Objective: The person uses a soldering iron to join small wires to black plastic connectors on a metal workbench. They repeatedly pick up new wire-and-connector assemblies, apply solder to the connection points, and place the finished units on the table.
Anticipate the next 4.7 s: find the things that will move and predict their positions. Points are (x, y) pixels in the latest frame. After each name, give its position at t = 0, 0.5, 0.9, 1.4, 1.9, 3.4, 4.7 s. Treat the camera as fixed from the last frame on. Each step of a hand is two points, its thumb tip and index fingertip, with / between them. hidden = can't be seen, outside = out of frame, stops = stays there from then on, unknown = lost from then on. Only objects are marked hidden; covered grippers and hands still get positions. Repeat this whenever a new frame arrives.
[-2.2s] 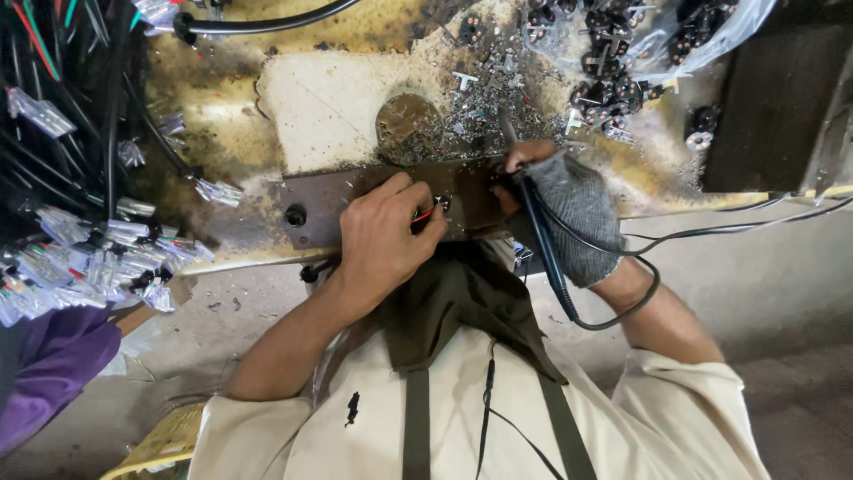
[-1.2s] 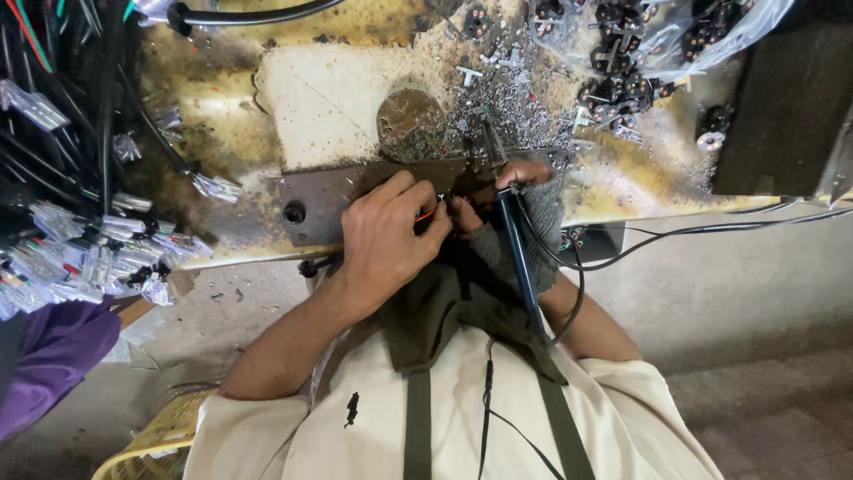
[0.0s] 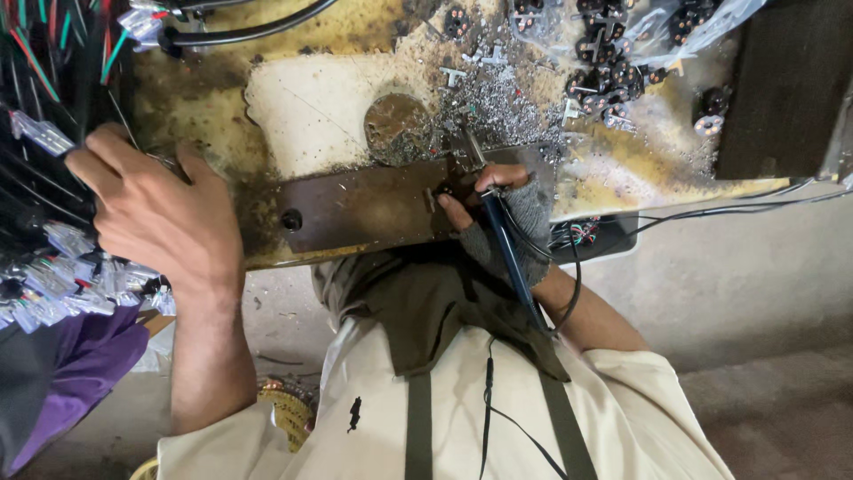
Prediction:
blue-handled soldering iron: (498, 224) (494, 217) (516, 204) (516, 204) (514, 204) (472, 204) (501, 249)
black cable with colored wires: (129, 107) (98, 72) stops
black cable with colored wires: hidden hidden (439, 198) (422, 203) (417, 189) (360, 125) (388, 188)
round black plastic connector: (444, 195) (429, 182) (429, 182) (429, 182) (429, 182) (429, 182) (422, 176)
left hand: (181, 152)/(137, 163) (58, 173)/(46, 171) (426, 225)/(425, 223) (422, 206)/(424, 205) (398, 199)/(410, 166) (378, 113)/(365, 112) (416, 179)/(402, 174)
right hand: (447, 197)/(486, 183) (453, 193)/(481, 181) (474, 177)/(513, 158) (462, 180)/(504, 159) (446, 185)/(450, 185) (455, 158)/(453, 176) (464, 217)/(469, 214)

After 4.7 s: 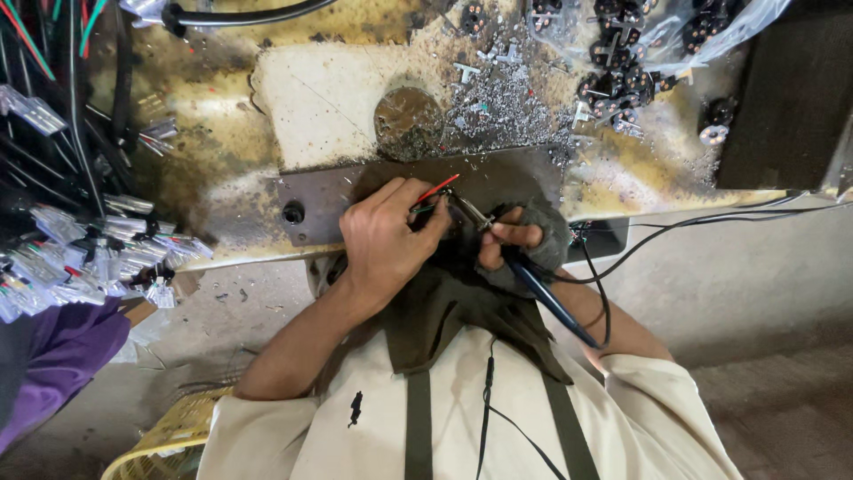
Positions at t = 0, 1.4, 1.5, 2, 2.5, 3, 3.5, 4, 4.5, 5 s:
blue-handled soldering iron: (521, 269) (548, 239) (549, 212) (519, 219) (509, 224) (524, 215) (532, 214) (500, 226) (515, 237) (535, 265)
black cable with colored wires: (414, 208) (414, 199) (415, 196) (412, 202) (405, 212) (431, 205) (417, 151) (443, 212) (432, 219) (416, 219)
round black plastic connector: (446, 196) (448, 184) (448, 182) (448, 186) (448, 177) (448, 167) (448, 156) (450, 193) (447, 198) (444, 202)
left hand: (442, 200)/(429, 195) (446, 183)/(431, 182) (446, 183)/(431, 179) (443, 188)/(426, 186) (444, 206)/(442, 183) (445, 204)/(440, 191) (431, 133)/(416, 141) (458, 207)/(458, 202) (449, 208)/(439, 201) (443, 209)/(427, 210)
right hand: (484, 236)/(491, 234) (509, 207)/(528, 184) (497, 188)/(522, 171) (470, 191)/(472, 166) (471, 209)/(494, 185) (467, 190)/(495, 180) (471, 203)/(482, 191) (470, 207)/(480, 201) (475, 220)/(512, 185) (490, 239)/(498, 236)

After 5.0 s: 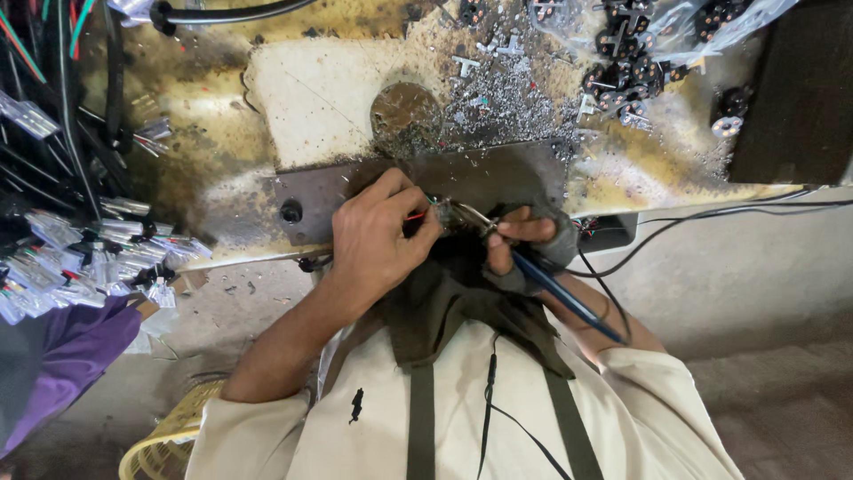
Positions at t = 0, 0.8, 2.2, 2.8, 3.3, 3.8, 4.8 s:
blue-handled soldering iron: (530, 268) (511, 280) (523, 272) (551, 221) (529, 221) (508, 240) (487, 225)
black cable with colored wires: (408, 223) (411, 227) (403, 227) (394, 228) (391, 230) (390, 238) (396, 228)
round black plastic connector: (437, 205) (434, 207) (429, 208) (421, 210) (416, 212) (415, 221) (414, 206)
left hand: (435, 213)/(420, 213) (432, 216)/(413, 214) (424, 214)/(406, 215) (417, 216)/(400, 215) (411, 220)/(393, 219) (410, 229)/(392, 228) (410, 214)/(396, 211)
right hand: (485, 241)/(493, 239) (474, 247)/(489, 236) (473, 251)/(484, 239) (489, 197)/(506, 189) (541, 158)/(529, 151) (495, 189)/(488, 163) (435, 205)/(468, 192)

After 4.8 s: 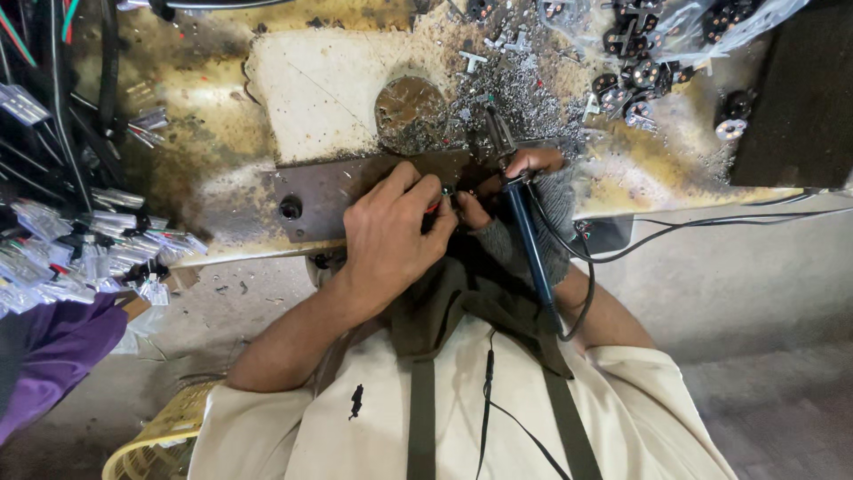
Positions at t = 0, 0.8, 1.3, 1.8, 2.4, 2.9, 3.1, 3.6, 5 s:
blue-handled soldering iron: (521, 216) (516, 230) (521, 228) (575, 223) (533, 227) (537, 213) (539, 208) (530, 213) (515, 271)
black cable with colored wires: (428, 217) (88, 65) (219, 4) hidden hidden hidden hidden hidden hidden
black cable with colored wires: hidden hidden (143, 218) (484, 222) (428, 211) (437, 211) (445, 207) (419, 204) (415, 203)
round black plastic connector: (446, 195) (366, 107) (281, 13) hidden hidden hidden hidden hidden hidden
round black plastic connector: (480, 183) (461, 190) (459, 186) (459, 186) (459, 186) (459, 186) hidden hidden (451, 188)
left hand: (446, 203)/(431, 199) (118, 93)/(69, 60) (124, 163)/(117, 126) (441, 279)/(435, 269) (444, 205)/(440, 197) (446, 203)/(443, 206) (452, 213)/(439, 202) (443, 198)/(433, 188) (442, 189)/(430, 187)
right hand: (465, 196)/(503, 181) (454, 195)/(503, 176) (474, 197)/(502, 183) (514, 190)/(568, 176) (468, 206)/(476, 198) (465, 198)/(498, 179) (471, 194)/(526, 162) (463, 190)/(502, 173) (491, 232)/(504, 230)

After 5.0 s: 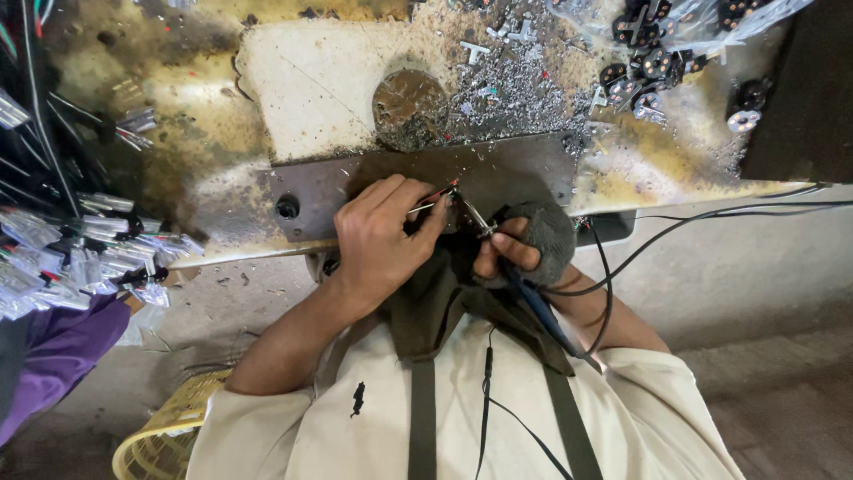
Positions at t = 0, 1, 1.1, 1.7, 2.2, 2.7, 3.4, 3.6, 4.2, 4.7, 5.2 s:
blue-handled soldering iron: (517, 280) (521, 288) (538, 273) (528, 287) (522, 218) (523, 257) (534, 226) (535, 222) (500, 241) (513, 240) (512, 282)
black cable with colored wires: (413, 212) (416, 220) (414, 219) (412, 221) (414, 220) (405, 227) (415, 179) (397, 152) (429, 215) (419, 219) (409, 216)
round black plastic connector: (450, 195) (450, 201) (449, 201) (447, 201) (449, 203) (445, 209) (433, 189) (428, 165) (438, 195) stops
left hand: (442, 196)/(429, 195) (440, 203)/(427, 202) (440, 204)/(427, 203) (438, 203)/(425, 202) (442, 205)/(425, 207) (436, 217)/(428, 205) (423, 173)/(413, 175) (408, 126)/(394, 136) (449, 215)/(446, 209) (436, 210)/(423, 205) (433, 207)/(414, 208)
right hand: (493, 239)/(506, 238) (493, 234)/(497, 232) (494, 233)/(503, 231) (489, 242)/(496, 251) (465, 196)/(490, 176) (454, 248)/(418, 215) (468, 197)/(519, 178) (464, 201)/(478, 197) (453, 219)/(486, 201) (468, 224)/(504, 192) (487, 232)/(496, 240)

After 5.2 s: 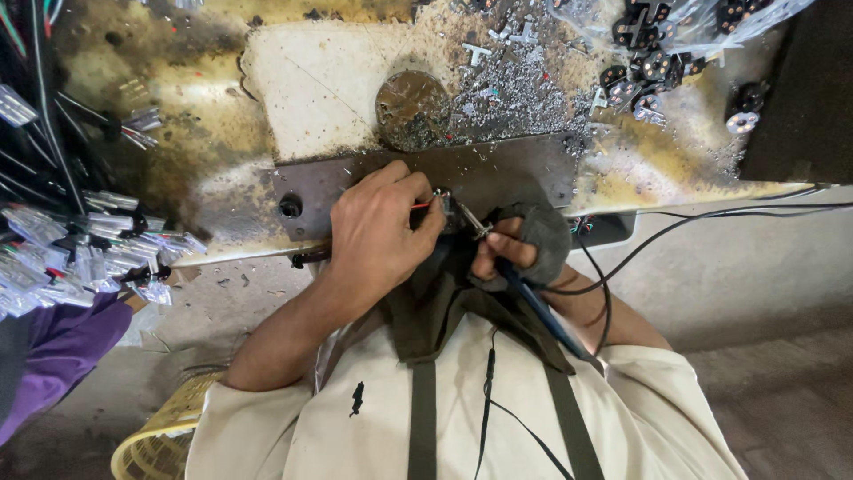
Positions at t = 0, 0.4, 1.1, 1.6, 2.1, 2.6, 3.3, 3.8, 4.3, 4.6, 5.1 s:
blue-handled soldering iron: (516, 280) (514, 281) (535, 267) (528, 274) (526, 279) (504, 277) (663, 117) (528, 236) (585, 195) (536, 229) (533, 226)
black cable with colored wires: (414, 213) (411, 211) (411, 209) (410, 210) (410, 214) (410, 214) (408, 217) (410, 217) (430, 219) stops
round black plastic connector: hidden hidden hidden hidden hidden hidden hidden hidden (540, 169) (490, 186) (490, 185)
right hand: (491, 231)/(500, 239) (485, 238)/(497, 234) (490, 229)/(504, 233) (496, 237)/(509, 229) (489, 245)/(500, 234) (470, 241)/(492, 236) (654, 52)/(670, 29) (525, 174)/(518, 151) (517, 175)/(580, 128) (474, 200)/(527, 174) (472, 197)/(524, 171)

